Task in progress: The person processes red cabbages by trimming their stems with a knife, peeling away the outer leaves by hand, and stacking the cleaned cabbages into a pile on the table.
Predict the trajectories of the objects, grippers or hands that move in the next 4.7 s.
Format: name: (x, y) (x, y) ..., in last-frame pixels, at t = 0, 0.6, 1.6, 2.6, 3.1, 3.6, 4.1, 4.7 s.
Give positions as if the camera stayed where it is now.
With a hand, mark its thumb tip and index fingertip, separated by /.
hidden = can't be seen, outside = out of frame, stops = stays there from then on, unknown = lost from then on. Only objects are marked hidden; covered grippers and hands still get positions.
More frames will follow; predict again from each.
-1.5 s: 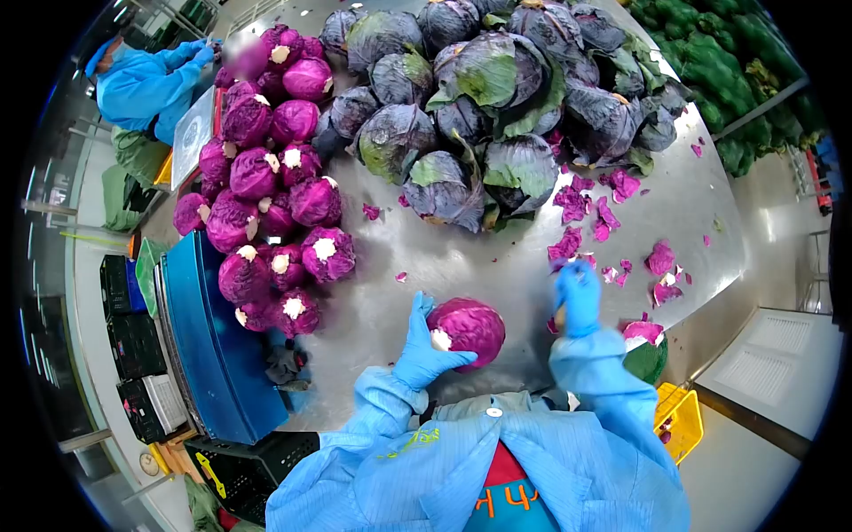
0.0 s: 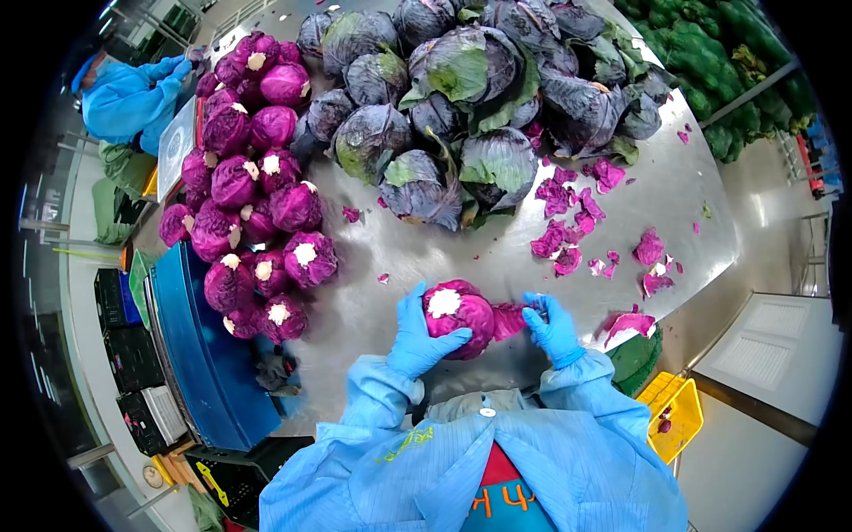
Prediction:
red cabbage head: (458, 317) (420, 310) (408, 315) (445, 334) (514, 331) stops
knife with wooden handle: (535, 307) (603, 300) (567, 266) (610, 342) (598, 275) stops
left hand: (469, 336)/(420, 286) (407, 302)/(403, 295) (387, 302)/(400, 291) (457, 356)/(417, 303) (521, 363)/(496, 294) (521, 362)/(492, 295) (517, 358)/(479, 295) (528, 367)/(482, 297)
right hand: (522, 314)/(529, 303) (592, 288)/(611, 259) (562, 294)/(572, 272) (628, 316)/(636, 303) (586, 274)/(583, 274) stops

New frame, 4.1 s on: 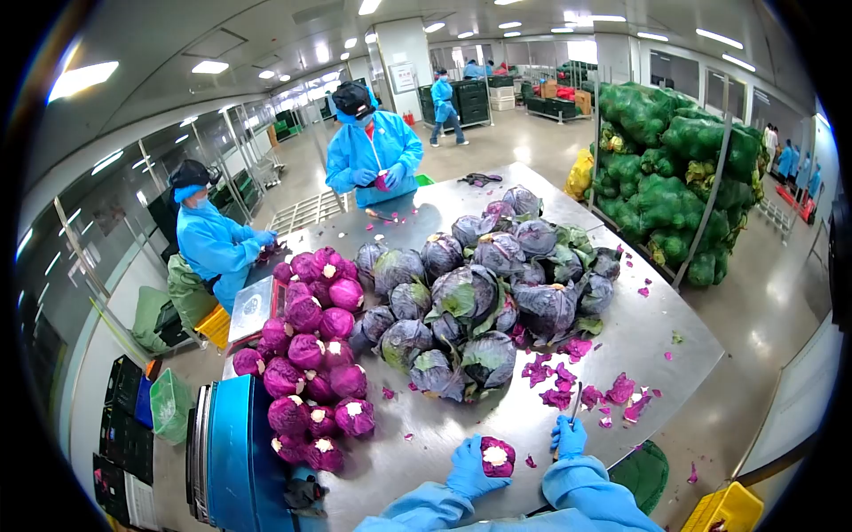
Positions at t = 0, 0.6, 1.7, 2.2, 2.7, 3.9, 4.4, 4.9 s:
knife with wooden handle: (574, 414) (575, 412) (569, 414) (567, 420) (566, 423) (538, 393) (548, 433) (509, 451)
right hand: (563, 417)/(561, 422) (563, 417)/(562, 422) (558, 421)/(558, 425) (556, 421)/(555, 425) (556, 423)/(555, 425) (531, 396)/(531, 399) (556, 430)/(536, 449) (517, 456)/(527, 463)

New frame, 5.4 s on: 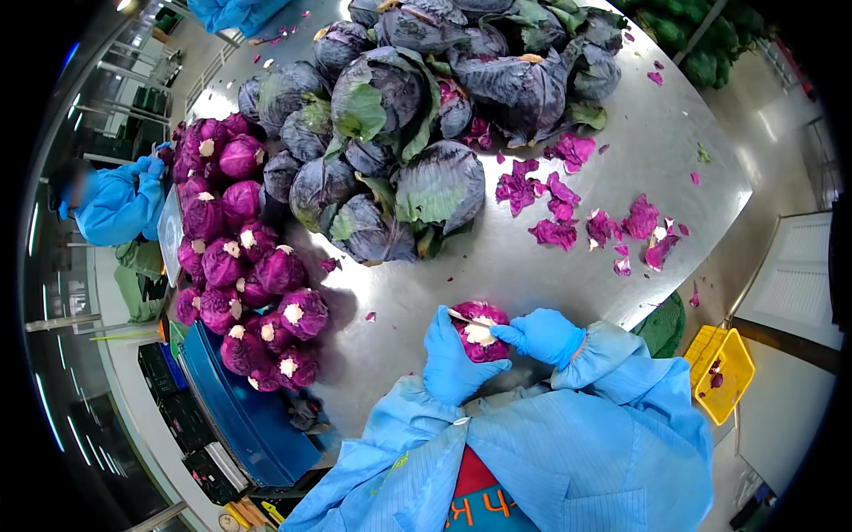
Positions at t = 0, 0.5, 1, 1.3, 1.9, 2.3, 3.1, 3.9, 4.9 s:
red cabbage head: (481, 331) (480, 335) (505, 368) (488, 366) (454, 360) (464, 349) (460, 356) (439, 360) (461, 365)
knife with wooden handle: (482, 325) (504, 328) (472, 310) (482, 295) (658, 280) (515, 313) (471, 338) (585, 301) (556, 305)
left hand: (506, 362)/(442, 309) (504, 363)/(444, 309) (515, 337)/(481, 321) (515, 345)/(480, 307) (468, 385)/(414, 326) (485, 376)/(437, 326) (476, 394)/(441, 321) (448, 393)/(410, 330) (466, 388)/(441, 342)
right hand: (496, 336)/(516, 342) (495, 334)/(508, 329) (503, 340)/(503, 331) (498, 329)/(505, 320) (645, 302)/(654, 291) (501, 322)/(495, 303) (484, 367)/(473, 338) (561, 306)/(572, 278) (536, 318)/(541, 282)

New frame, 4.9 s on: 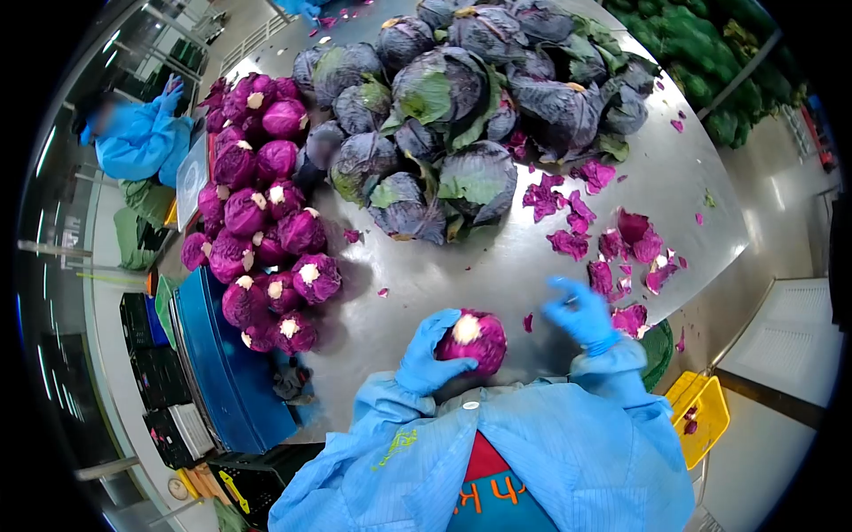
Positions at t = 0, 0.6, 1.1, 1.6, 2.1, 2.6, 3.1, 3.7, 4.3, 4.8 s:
red cabbage head: (473, 343) (472, 335) (471, 339) (464, 335) (440, 352) (486, 327) (480, 316) (511, 306) stops
knife with wooden handle: (566, 302) (498, 313) (509, 334) (505, 335) (601, 277) (607, 264) (566, 286) (513, 312) (520, 282) hidden
left hand: (473, 367)/(458, 318) (493, 357)/(440, 308) (490, 354)/(435, 307) (482, 342)/(435, 312) (444, 369)/(417, 335) (496, 361)/(476, 294) (493, 347)/(448, 289) (533, 338)/(497, 280) (528, 317)/(500, 274) (527, 336)/(488, 273)
right hand: (547, 310)/(555, 280) (496, 348)/(495, 319) (496, 339)/(499, 326) (490, 338)/(499, 332) (593, 279)/(597, 270) (602, 263)/(605, 241) (575, 263)/(565, 264) (523, 329)/(537, 328) (529, 303)/(538, 314) (596, 276)/(587, 289)

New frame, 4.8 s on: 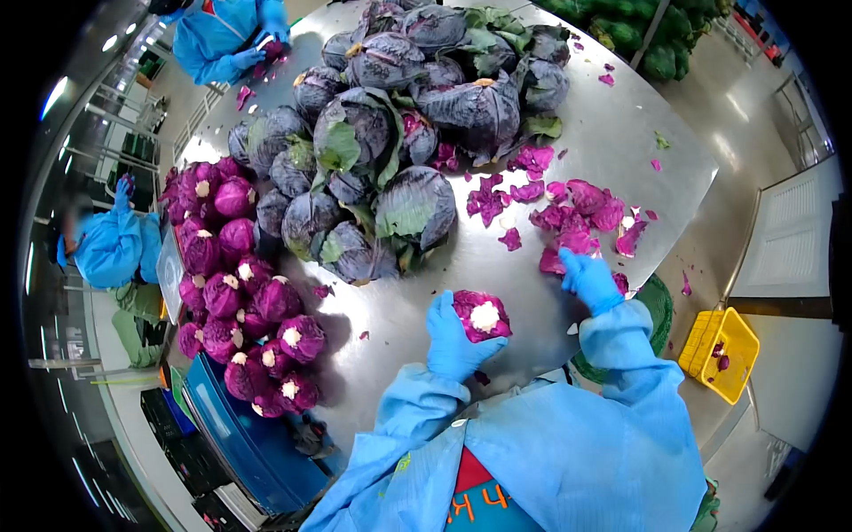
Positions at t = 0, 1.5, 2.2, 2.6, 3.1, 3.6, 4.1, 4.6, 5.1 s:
red cabbage head: (481, 319) (477, 315) (481, 312) (476, 330) (455, 331) (444, 331) (439, 342) (445, 347) (449, 356)
knife with wooden handle: hidden (473, 301) (468, 270) (517, 260) (465, 301) (536, 309) (484, 328) (547, 209) (473, 306)
left hand: (502, 343)/(446, 294) (498, 333)/(445, 283) (502, 332)/(456, 281) (491, 359)/(455, 300) (469, 359)/(426, 307) (457, 353)/(415, 302) (456, 366)/(407, 329) (457, 366)/(416, 317) (461, 375)/(447, 333)
right hand: (557, 263)/(554, 277) (487, 313)/(508, 316) (484, 298)/(488, 284) (515, 276)/(523, 275) (478, 332)/(466, 300) (519, 329)/(526, 311) (478, 357)/(478, 338) (542, 226)/(552, 207) (464, 321)/(463, 322)

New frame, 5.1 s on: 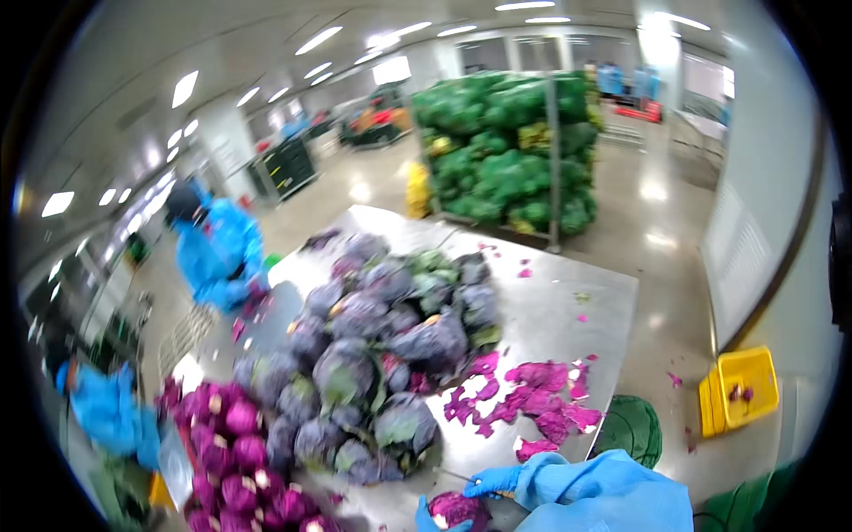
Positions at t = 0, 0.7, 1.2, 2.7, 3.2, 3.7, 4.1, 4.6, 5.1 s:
red cabbage head: (457, 512) (442, 517) (401, 522) (458, 494) (450, 488) (450, 490) (431, 504) (397, 509) (417, 496)
knife with wooden handle: (469, 480) (498, 422) (473, 446) (579, 445) (474, 458) (461, 483) (477, 452) (511, 476) (522, 396)
heap of purple leaf scraps: (546, 396) (554, 391) (556, 381) stops
large purple cabbage leaf: hidden hidden hidden hidden hidden hidden (452, 470) (507, 408) (537, 394)
left hand: (471, 522)/(451, 498) (441, 524)/(430, 509) outside/(393, 525) (465, 514)/(429, 479) (460, 484)/(423, 477) (456, 487)/(412, 487) (415, 510)/(420, 498) (370, 521)/(387, 497) (390, 505)/(409, 489)
right hand: (464, 491)/(465, 495) (514, 429)/(509, 421) (465, 454)/(459, 430) (571, 426)/(572, 415) (464, 476)/(472, 476) (469, 482)/(474, 477) (464, 465)/(469, 469) (492, 477)/(487, 468) (505, 393)/(513, 379)

